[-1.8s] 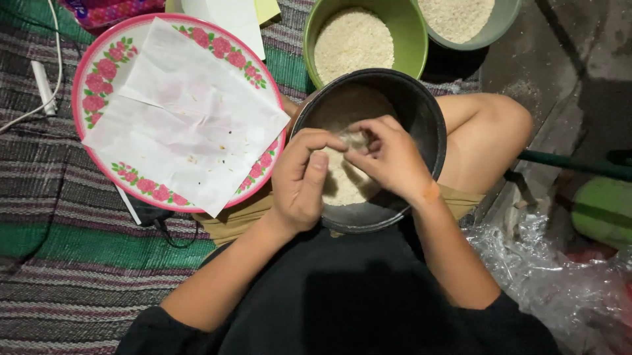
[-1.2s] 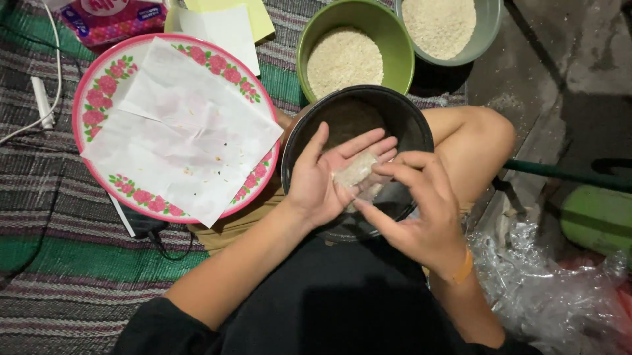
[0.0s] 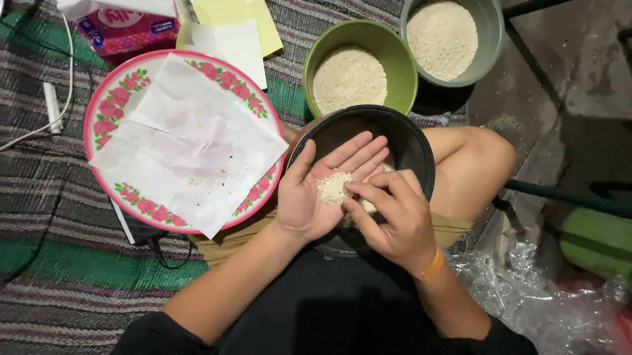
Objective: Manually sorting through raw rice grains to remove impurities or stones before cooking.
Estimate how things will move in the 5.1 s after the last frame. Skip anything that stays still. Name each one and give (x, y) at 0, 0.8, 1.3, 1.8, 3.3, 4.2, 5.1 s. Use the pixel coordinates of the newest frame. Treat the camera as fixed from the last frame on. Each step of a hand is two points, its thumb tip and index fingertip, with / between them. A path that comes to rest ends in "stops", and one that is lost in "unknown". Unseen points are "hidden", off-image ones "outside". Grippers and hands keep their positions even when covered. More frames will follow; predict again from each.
handful of raw rice: (334, 187) (332, 185) (335, 188) (332, 187) (335, 190) (337, 190) (340, 200)
left hand: (303, 140)/(366, 132) (307, 142)/(364, 133) (304, 142)/(365, 133) (308, 143)/(367, 134) (305, 141)/(369, 136) (306, 141)/(372, 138) (335, 151)/(335, 171)
right hand: (344, 199)/(345, 183) (333, 194)/(338, 187) (351, 184)/(352, 177) (336, 197)/(338, 185) (369, 173)/(355, 184) (357, 185)/(354, 180) (328, 158)/(326, 151)

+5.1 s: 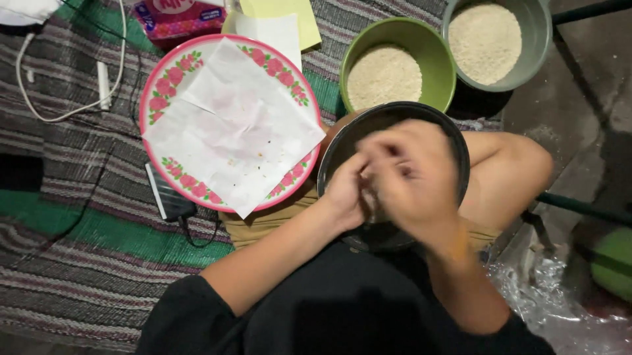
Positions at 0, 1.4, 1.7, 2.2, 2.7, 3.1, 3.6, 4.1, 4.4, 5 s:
handful of raw rice: (369, 200) (416, 111) (406, 167) (391, 171) (391, 173) (388, 175) stops
left hand: (368, 152)/(367, 171) (418, 41)/(475, 68) (392, 115)/(444, 120) (370, 124)/(428, 127) (366, 123)/(427, 129) (365, 123)/(426, 128) (360, 124)/(419, 126) (360, 121)/(423, 127) stops
right hand: (370, 154)/(369, 147) (433, 196)/(435, 178) (469, 170)/(410, 149) (396, 175)/(401, 148) (377, 188)/(401, 150) (411, 180)/(437, 141) (394, 196)/(411, 173) (402, 211)/(416, 155) (373, 229)/(381, 174) (360, 239)/(371, 177)

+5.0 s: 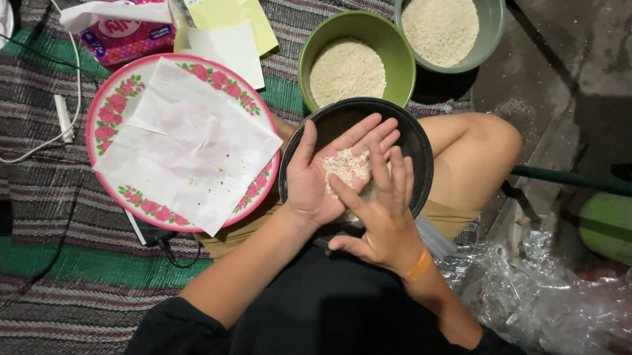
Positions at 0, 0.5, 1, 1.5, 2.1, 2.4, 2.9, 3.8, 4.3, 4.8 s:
handful of raw rice: (347, 170) (349, 172) (346, 176) (349, 175) (345, 180) (346, 182) (344, 183) (344, 185) (343, 174) (347, 175)
left hand: (307, 121)/(376, 118) (302, 122)/(379, 122) (304, 124)/(382, 124) (306, 122)/(388, 128) (315, 126)/(391, 131) (319, 127)/(396, 133) (317, 128)/(394, 133) (318, 130)/(392, 136) (312, 126)/(376, 128) (307, 145)/(366, 121)
right hand: (326, 242)/(331, 178) (334, 231)/(342, 171) (343, 228)/(358, 165) (358, 192)/(360, 172) (353, 177)/(357, 163) (353, 176)/(359, 166) (355, 179)/(359, 166) (352, 179)/(360, 173) (354, 180)/(358, 172) (263, 173)/(251, 152)

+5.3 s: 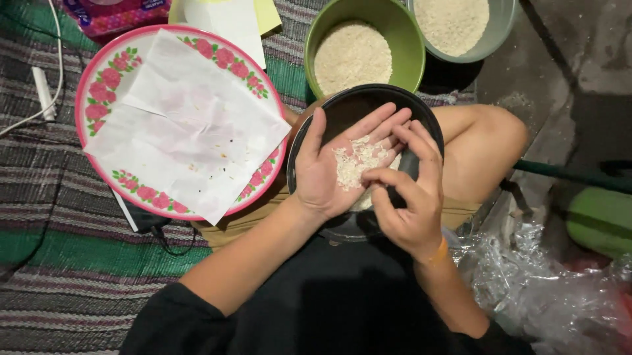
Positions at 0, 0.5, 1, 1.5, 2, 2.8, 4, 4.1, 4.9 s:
left hand: (317, 109)/(391, 107) (328, 112)/(398, 110) (331, 113)/(397, 114) (328, 112)/(402, 113) (333, 113)/(399, 118) (327, 110)/(399, 112) (329, 111)/(406, 116) stops
right hand: (374, 185)/(367, 174) (365, 181)/(363, 166) (360, 181)/(367, 169) (387, 177)/(387, 176) (406, 177)/(400, 169) (427, 181)/(422, 179) (382, 186)/(379, 173) (375, 189)/(368, 183) (352, 195)/(357, 184)

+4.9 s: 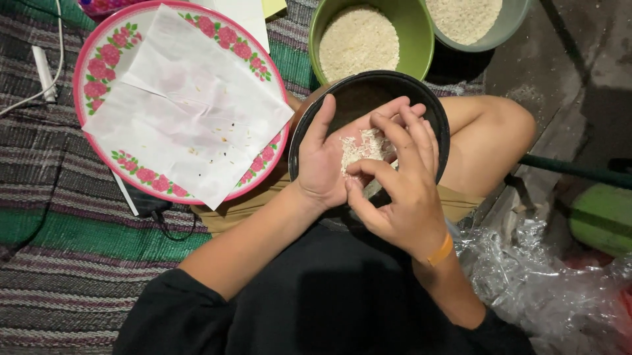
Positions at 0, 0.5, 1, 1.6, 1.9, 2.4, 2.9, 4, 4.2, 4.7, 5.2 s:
handful of raw rice: (360, 151) (358, 152) (359, 153) (361, 154) (362, 154) (361, 152) (373, 149) (369, 161) stops
right hand: (349, 182)/(354, 171) (348, 185)/(352, 174) (349, 190)/(348, 176) (367, 177)/(373, 167) (375, 182)/(380, 174) (385, 186)/(388, 182) (231, 160)/(239, 152) (382, 180)/(392, 172) (371, 185)/(371, 157) (359, 203)/(366, 158) (354, 200)/(362, 163)

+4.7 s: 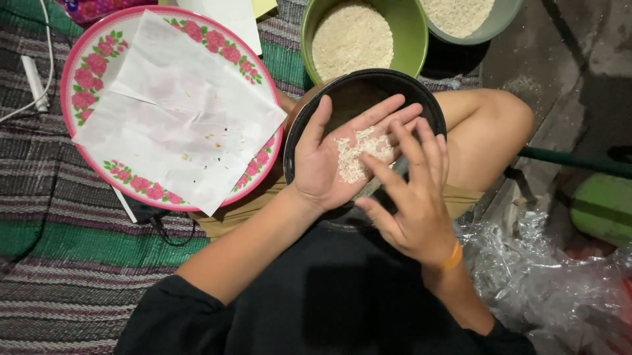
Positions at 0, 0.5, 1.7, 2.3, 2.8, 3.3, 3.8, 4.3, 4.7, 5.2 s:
left hand: (324, 98)/(400, 100) (325, 99)/(404, 101) (338, 107)/(406, 113) (335, 104)/(404, 112) (334, 106)/(401, 116) (335, 106)/(383, 120) (336, 102)/(402, 107) (327, 98)/(402, 102) (316, 95)/(406, 102) (325, 76)/(420, 91)
right hand: (355, 200)/(361, 154) (350, 197)/(356, 159) (343, 170)/(347, 158) (346, 169)/(349, 158) (361, 171)/(368, 163) (301, 177)/(308, 166) (344, 158)/(338, 142) (405, 167)/(408, 159) (388, 170)/(398, 143) (441, 173)/(437, 155)

